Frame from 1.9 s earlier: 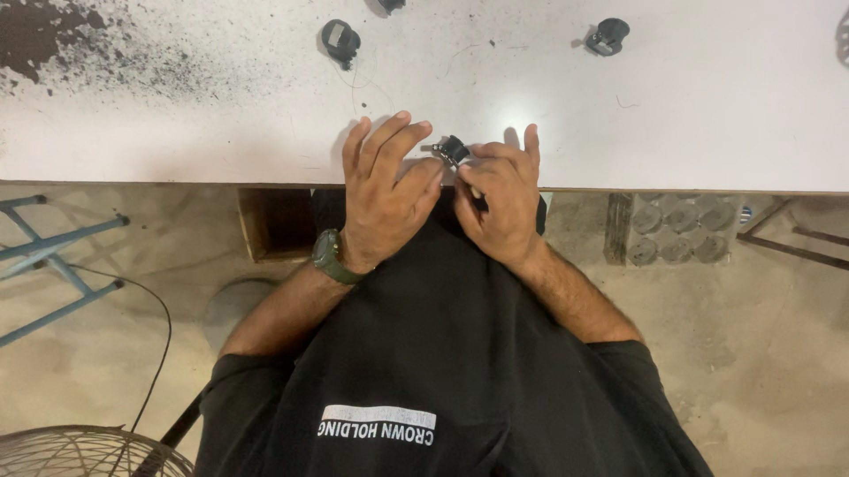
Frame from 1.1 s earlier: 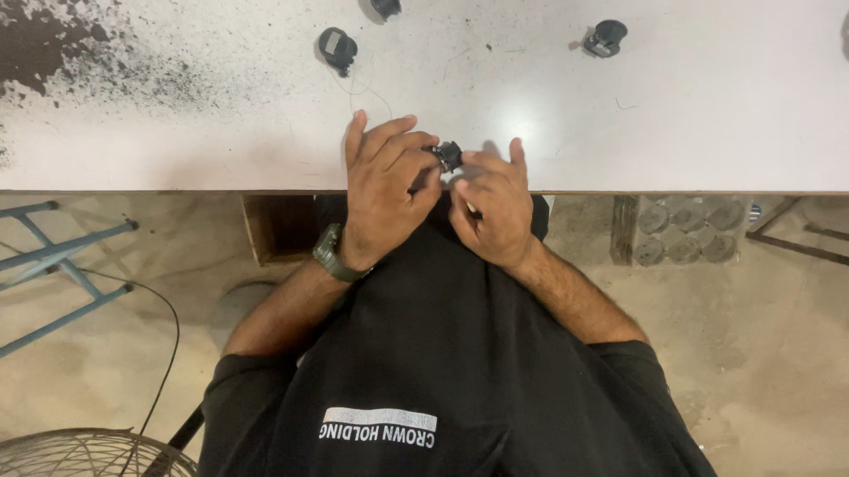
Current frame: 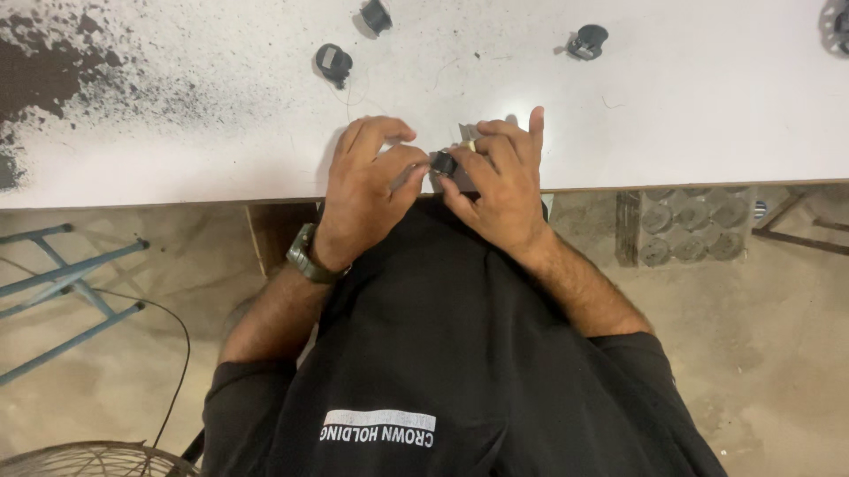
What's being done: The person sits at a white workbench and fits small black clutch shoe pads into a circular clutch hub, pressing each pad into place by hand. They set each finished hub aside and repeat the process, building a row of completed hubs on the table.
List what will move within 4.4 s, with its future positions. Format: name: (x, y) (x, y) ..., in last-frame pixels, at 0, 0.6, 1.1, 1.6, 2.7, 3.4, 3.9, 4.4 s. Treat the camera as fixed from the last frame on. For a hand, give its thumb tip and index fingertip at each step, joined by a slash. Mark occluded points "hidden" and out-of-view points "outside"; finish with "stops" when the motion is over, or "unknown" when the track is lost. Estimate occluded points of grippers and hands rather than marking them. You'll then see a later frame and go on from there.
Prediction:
black plastic spool-shaped part: (443, 164) (440, 169) (439, 170) (440, 174) (446, 168) (453, 166) (573, 58) (573, 58)
black plastic spool-shaped part: (333, 62) (333, 62) (333, 62) (333, 62) (333, 62) (333, 62) (336, 55) (440, 158)
small blade with taped grip: (470, 142) (467, 149) (464, 149) (461, 153) (489, 144) (470, 205) (543, 116) (468, 134)
left hand: (419, 171)/(419, 159) (421, 172)/(418, 163) (421, 172)/(418, 163) (427, 174)/(424, 167) (417, 193)/(405, 152) (436, 181)/(430, 178) (361, 53)/(326, 49) (379, 112)/(389, 76)
right hand: (444, 179)/(453, 151) (440, 185)/(451, 161) (438, 187)/(450, 160) (437, 189)/(448, 165) (462, 180)/(469, 157) (458, 191)/(457, 188) (536, 140)/(529, 126) (434, 173)/(451, 146)

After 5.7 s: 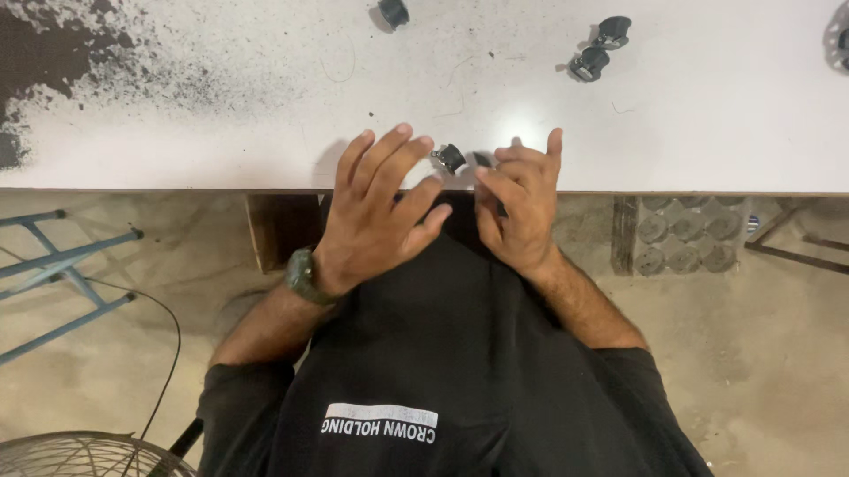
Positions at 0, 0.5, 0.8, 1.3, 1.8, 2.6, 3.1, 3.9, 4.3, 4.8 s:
black plastic spool-shaped part: (450, 159) (450, 157) (449, 160) (446, 160) (447, 161) (448, 156) (441, 165) (460, 163) (482, 136) (569, 63)
black plastic spool-shaped part: (393, 12) (393, 12) (393, 12) (393, 12) (393, 12) (393, 12) (393, 12) (393, 12) (393, 12) (423, 117)
small blade with taped grip: (486, 164) (472, 198) (468, 200) (468, 207) (465, 203) (475, 136) (466, 144) (481, 198) (501, 179) (501, 135)
left hand: (439, 210)/(428, 189) (433, 176)/(432, 172) (438, 177)/(435, 180) (428, 172)/(428, 170) (432, 172)/(432, 172) (423, 169)/(425, 162) (421, 164)/(419, 157) (442, 171)/(434, 169) (445, 137)/(435, 137) (422, 131)/(426, 103)
right hand: (480, 183)/(477, 168) (458, 186)/(463, 178) (452, 187)/(457, 182) (455, 190)/(459, 187) (456, 184)/(453, 186) (444, 173)/(461, 147) (438, 182)/(452, 154) (466, 185)/(472, 183) (488, 155)/(489, 148) (497, 166)/(489, 146)

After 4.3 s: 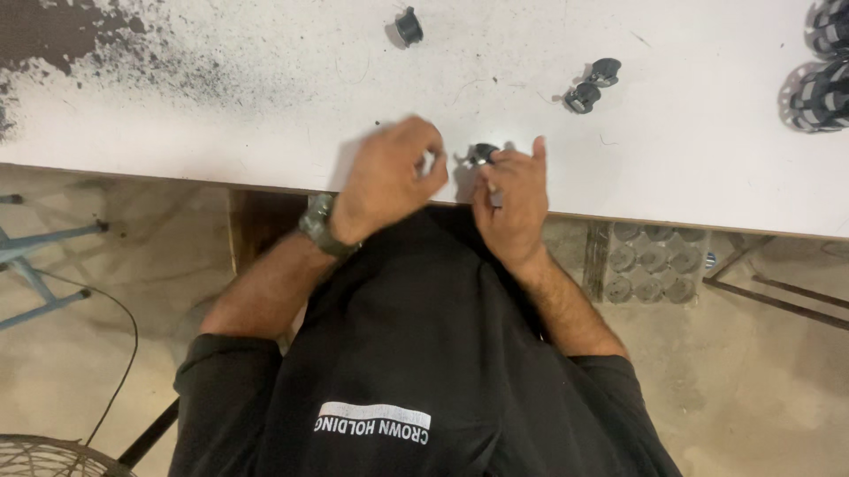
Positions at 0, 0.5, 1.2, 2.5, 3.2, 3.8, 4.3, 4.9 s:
black plastic spool-shaped part: (480, 156) (566, 97) stops
black plastic spool-shaped part: (409, 27) (429, 133) (448, 170) (445, 171) (448, 167) (447, 175) stops
small blade with taped grip: (495, 197) (497, 157) (480, 161) (464, 224) (464, 188) (465, 156) (465, 161) (470, 226)
left hand: (446, 153)/(437, 153) (424, 146)/(430, 120) (427, 188)/(426, 176) (429, 182)/(428, 182) (428, 182)/(427, 172) (429, 181)/(430, 170) (426, 186)/(429, 178) (428, 184)/(418, 180)
right hand: (483, 175)/(486, 168) (491, 186)/(486, 166) (451, 195)/(465, 167) (449, 206)/(455, 205) (460, 199)/(453, 191) (438, 193)/(449, 165) (437, 197)/(451, 171) (450, 205)/(457, 199)

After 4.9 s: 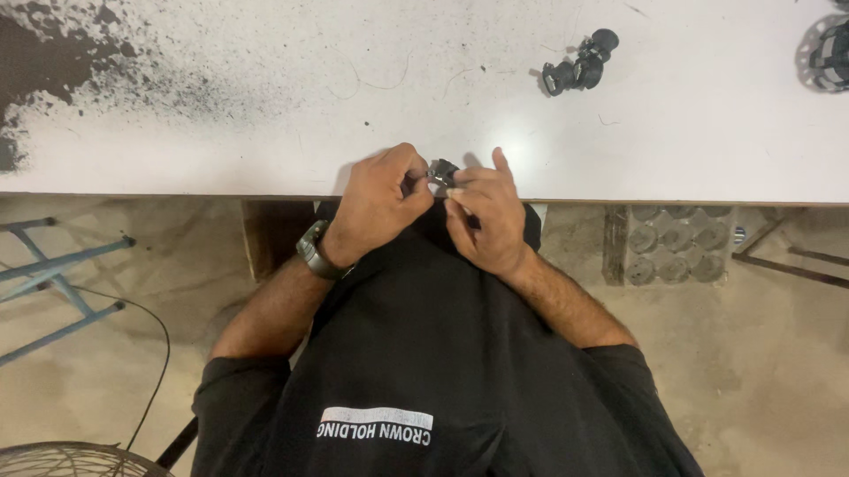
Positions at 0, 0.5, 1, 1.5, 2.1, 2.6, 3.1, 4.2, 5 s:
black plastic spool-shaped part: (442, 172) (445, 175) (528, 112) hidden hidden hidden hidden hidden hidden
small blade with taped grip: (471, 219) (461, 211) (606, 145) (663, 124) (448, 97) (421, 170) (491, 124) (436, 221) (470, 138)
black plastic spool-shaped part: hidden hidden hidden hidden hidden hidden hidden (428, 106) (439, 155)
black plastic spool-shaped part: hidden hidden hidden hidden hidden hidden hidden (413, 73) (392, 58)
left hand: (425, 179)/(415, 176) (426, 183)/(417, 182) (517, 191)/(528, 125) unknown
right hand: (450, 199)/(455, 193) (448, 199)/(450, 193) (583, 148)/(613, 133) (655, 123)/(651, 116) (451, 111)/(453, 98) (425, 174)/(426, 165) (494, 131)/(493, 129) (441, 224)/(452, 218) (446, 178)/(457, 149)

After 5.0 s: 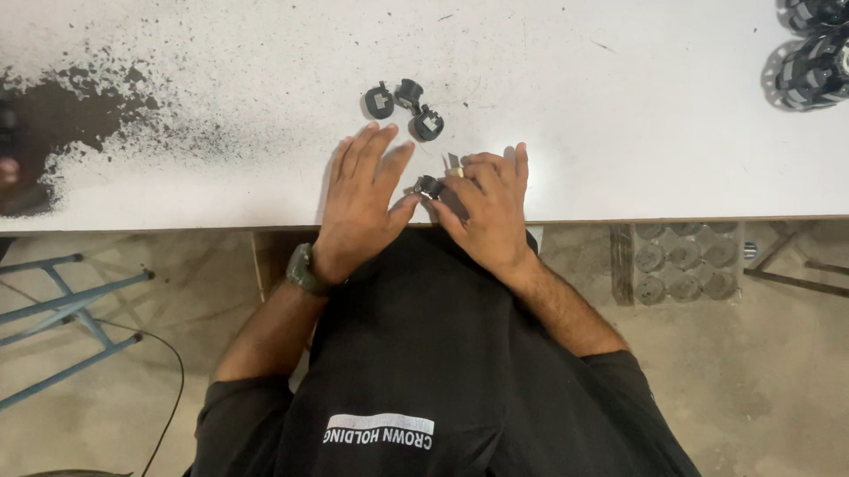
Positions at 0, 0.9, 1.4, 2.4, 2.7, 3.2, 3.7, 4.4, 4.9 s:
small blade with taped grip: (456, 170) (457, 223) (455, 227) (469, 185) (473, 172) (462, 180) (461, 179) (465, 204) (460, 238)
black plastic spool-shaped part: (428, 187) (436, 190) (438, 189) (432, 191) (438, 189) (438, 193) (438, 194) (443, 196) (447, 196)
left hand: (416, 198)/(418, 159) (425, 205)/(422, 198) (429, 209)/(427, 207) (420, 203)/(419, 197) (425, 189)/(421, 179) (416, 202)/(413, 196) (415, 199)/(411, 199) (424, 203)/(415, 198) (433, 209)/(426, 204)
right hand: (436, 207)/(445, 181) (447, 218)/(449, 209) (443, 218)/(446, 211) (444, 214)/(438, 212) (450, 209)/(455, 185) (437, 213)/(447, 187) (433, 212)/(446, 188) (457, 218)/(455, 207) (450, 226)/(449, 218)

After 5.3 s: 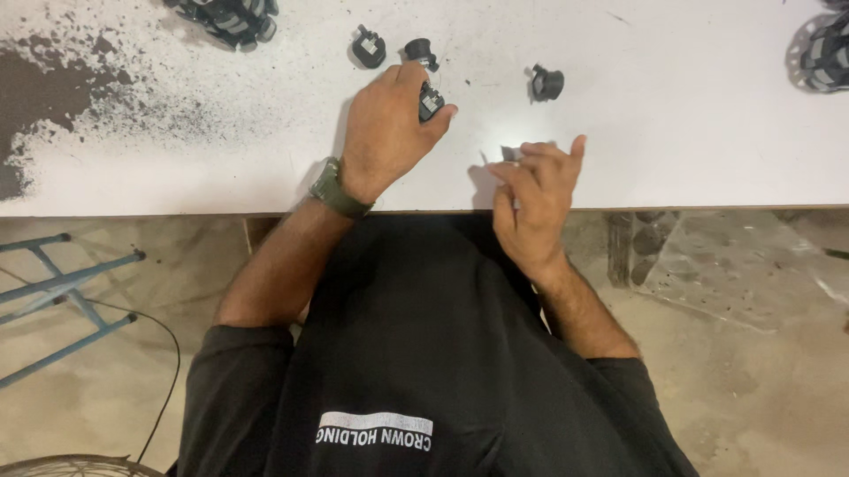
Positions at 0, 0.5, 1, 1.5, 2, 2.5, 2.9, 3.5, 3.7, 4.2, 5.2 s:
small blade with taped grip: (511, 159) (466, 162) (480, 184) (464, 218) (462, 219) (466, 189) (470, 164) stops
black plastic spool-shaped part: (430, 102) (442, 179) (439, 178) (440, 177) (441, 176) (438, 176) (443, 175) (443, 178) stops
left hand: (450, 115)/(420, 88) (422, 194)/(433, 161) (427, 203)/(421, 186) (432, 194)/(429, 192) (430, 190)/(426, 190) (424, 191)/(423, 190) (434, 174)/(428, 173) (419, 187)/(419, 179) (428, 193)/(425, 173) (420, 193)/(421, 192) (416, 193)/(414, 188)
right hand: (504, 181)/(496, 166) (438, 196)/(451, 167) (458, 202)/(460, 183) (452, 206)/(454, 201) (452, 208)/(453, 204) (451, 204)/(444, 203) (442, 196)/(453, 167) (441, 197)/(454, 174) (439, 198)/(452, 174) (436, 198)/(454, 178) (444, 199)/(455, 175)

